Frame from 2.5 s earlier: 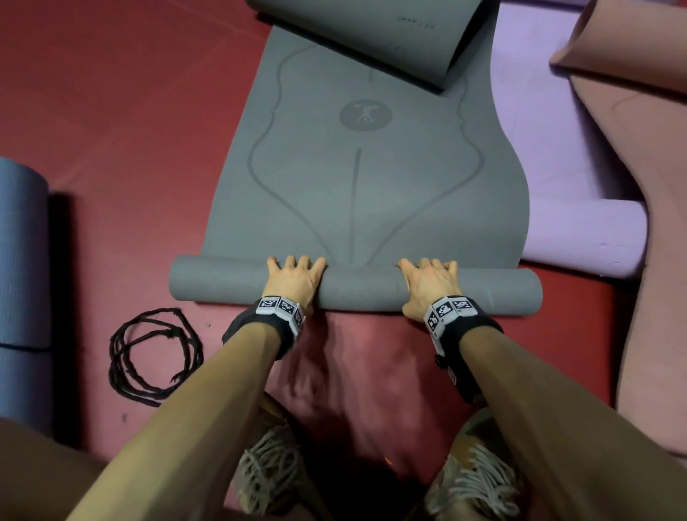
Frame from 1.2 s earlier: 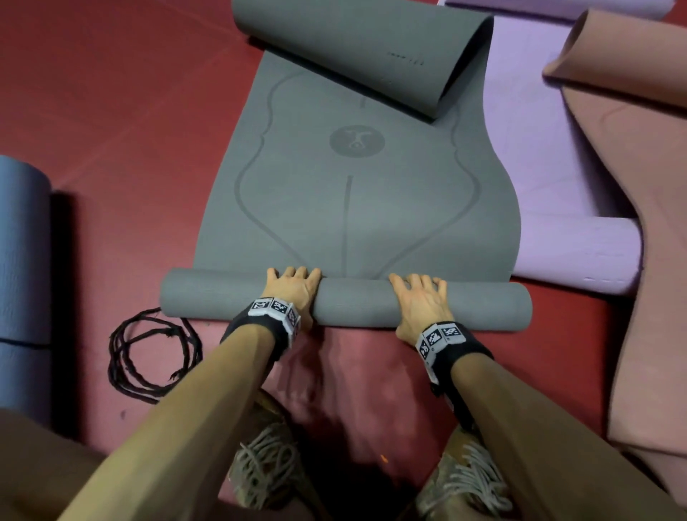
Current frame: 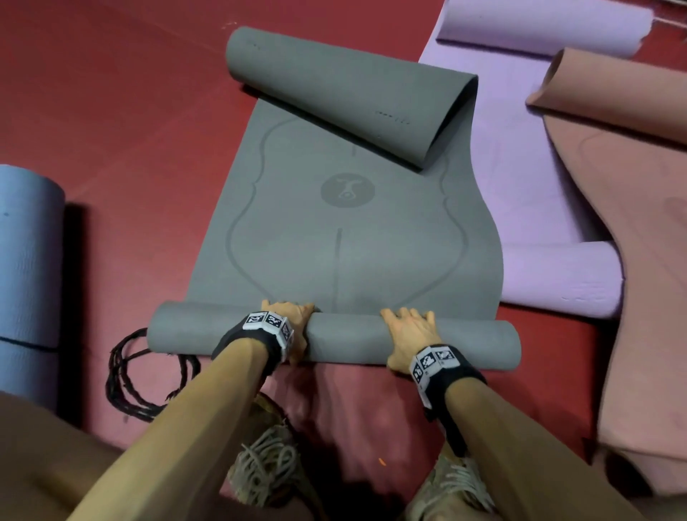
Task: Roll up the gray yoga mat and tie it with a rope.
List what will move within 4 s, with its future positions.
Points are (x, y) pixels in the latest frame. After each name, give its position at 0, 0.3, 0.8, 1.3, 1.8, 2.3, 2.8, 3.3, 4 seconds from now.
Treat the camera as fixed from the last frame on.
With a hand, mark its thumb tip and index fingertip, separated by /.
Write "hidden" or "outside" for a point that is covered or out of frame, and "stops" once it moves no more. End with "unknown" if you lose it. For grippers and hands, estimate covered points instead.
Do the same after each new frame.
gray yoga mat: (346, 220) (346, 217) (345, 213) (344, 215) (339, 233) (338, 230) (341, 219) stops
left hand: (293, 360)/(315, 318) (307, 341)/(313, 300) (306, 350)/(316, 302) (305, 346)/(312, 307) (298, 380)/(319, 335) (313, 365)/(321, 317) (320, 361)/(327, 301) (320, 352)/(327, 302) (314, 339)/(324, 296)
right hand: (395, 358)/(384, 319) (395, 356)/(382, 313) (395, 348)/(382, 301) (395, 354)/(380, 314) (389, 377)/(381, 329) (382, 370)/(375, 309) (391, 350)/(380, 312) (391, 360)/(382, 303) (385, 339)/(378, 292)

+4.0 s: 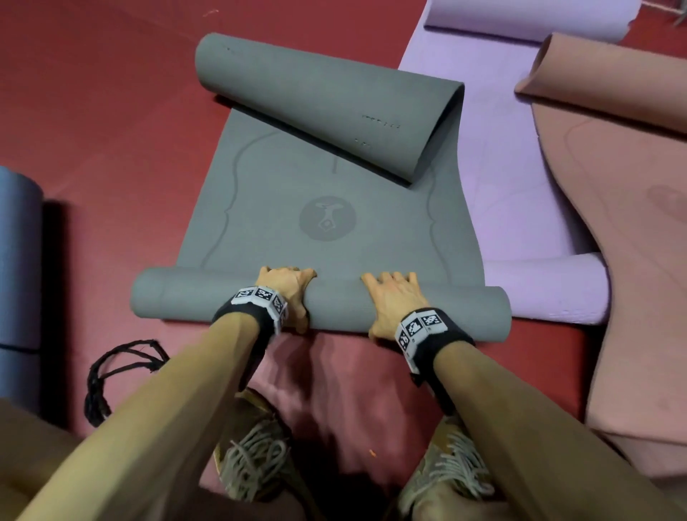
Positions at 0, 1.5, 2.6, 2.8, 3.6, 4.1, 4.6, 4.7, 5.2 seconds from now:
gray yoga mat: (327, 209) (322, 231) (323, 228) (319, 230) (320, 222) (323, 218) (323, 255) stops
left hand: (303, 333)/(312, 290) (316, 356)/(317, 293) (274, 328)/(297, 289) (274, 325)/(294, 299) (294, 312)/(303, 267) (301, 312)/(306, 257) (285, 341)/(300, 301) (283, 346)/(298, 307) (302, 342)/(309, 289)
right hand: (374, 332)/(367, 284) (363, 352)/(352, 293) (363, 326)/(355, 279) (366, 334)/(359, 268) (380, 315)/(369, 267) (370, 313)/(363, 258) (362, 356)/(366, 300) (359, 363)/(369, 299) (364, 346)/(362, 298)

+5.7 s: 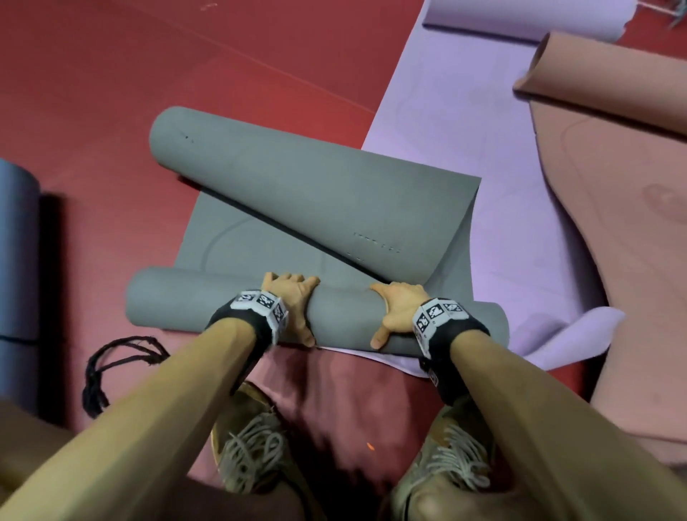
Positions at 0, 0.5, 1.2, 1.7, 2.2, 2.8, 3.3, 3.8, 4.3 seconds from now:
gray yoga mat: (322, 263) (323, 252) (318, 256) (319, 257) (330, 248) (328, 250) (330, 267) (334, 253) (334, 251)
left hand: (313, 345)/(317, 287) (308, 338)/(317, 287) (325, 349)/(325, 296) (306, 343)/(307, 270) (297, 330)/(310, 286) (298, 329)/(304, 262) (297, 335)/(311, 285) (312, 335)/(316, 265) (311, 324)/(318, 254)
right hand: (373, 348)/(370, 295) (376, 350)/(384, 279) (396, 340)/(384, 267) (379, 332)/(369, 271) (377, 323)/(397, 242) (376, 316)/(391, 265) (382, 341)/(383, 269) (370, 266)/(395, 232) (389, 325)/(375, 261)

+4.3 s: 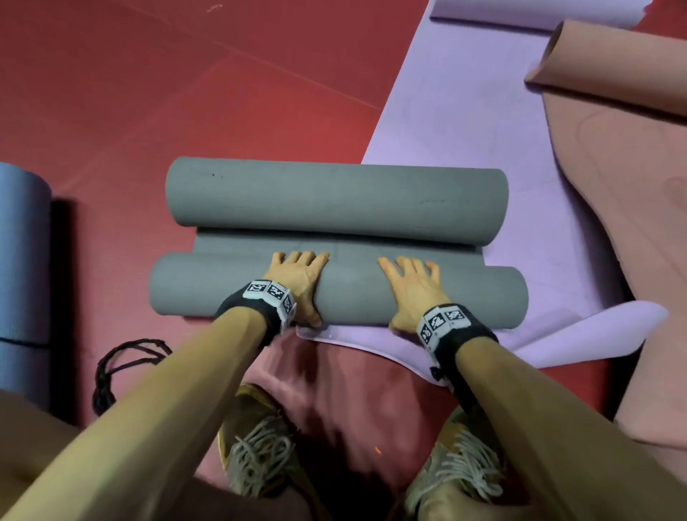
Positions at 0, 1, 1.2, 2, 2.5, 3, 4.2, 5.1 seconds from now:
gray yoga mat: (339, 252) (347, 269) (348, 261) (353, 270) (348, 253) (349, 263) (359, 262) (353, 262)
left hand: (317, 326)/(324, 256) (322, 332)/(332, 259) (326, 338)/(329, 264) (325, 327)/(331, 257) (321, 314)/(331, 274) (328, 330)/(335, 254) (324, 319)/(336, 244) (323, 325)/(321, 246)
right hand: (397, 328)/(382, 262) (393, 331)/(382, 268) (394, 336)/(382, 251) (397, 315)/(385, 262) (378, 283)/(398, 255) (392, 316)/(389, 268) (413, 311)/(396, 282) (391, 308)/(388, 253)

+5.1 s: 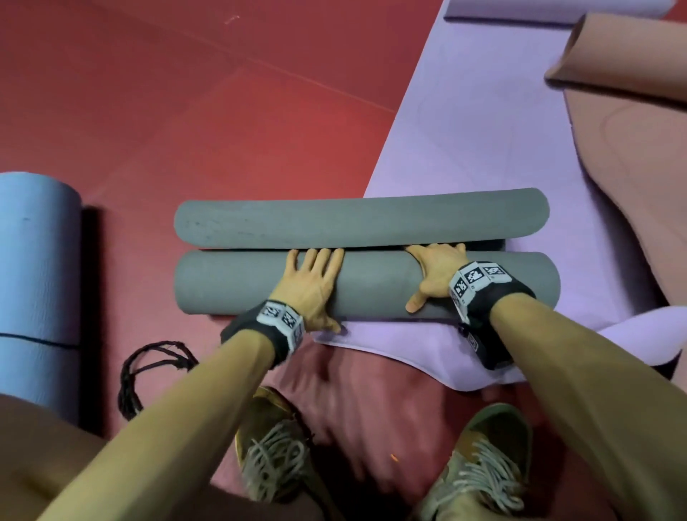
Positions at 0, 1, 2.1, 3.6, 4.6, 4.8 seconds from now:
gray yoga mat: (367, 266) (371, 257) (376, 271) (367, 287) (382, 279) (382, 286)
left hand: (337, 329)/(335, 250) (334, 312)/(337, 241) (342, 300)/(348, 248) (350, 323)/(342, 258) (254, 257)/(254, 244) (169, 303)/(155, 287)
right hand: (406, 313)/(402, 257) (404, 307)/(405, 245) (385, 303)/(388, 255) (379, 259)/(383, 243) (353, 318)/(350, 246) (324, 325)/(325, 254)

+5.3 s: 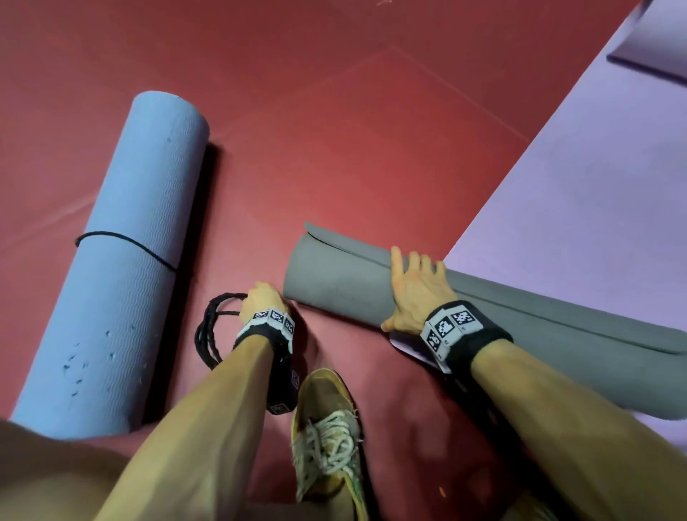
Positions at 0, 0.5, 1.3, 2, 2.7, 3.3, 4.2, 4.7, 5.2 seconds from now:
gray yoga mat: (483, 320) (493, 274) (475, 176) outside (686, 104) outside outside outside outside
black rope loop: (225, 325) (272, 212) outside hidden outside hidden hidden hidden outside
left hand: (278, 305)/(264, 297) (256, 189)/(264, 184) outside unknown
right hand: (379, 329)/(400, 249) (393, 280)/(429, 207) (430, 246)/(524, 102) (582, 122)/outside (613, 160)/outside unknown

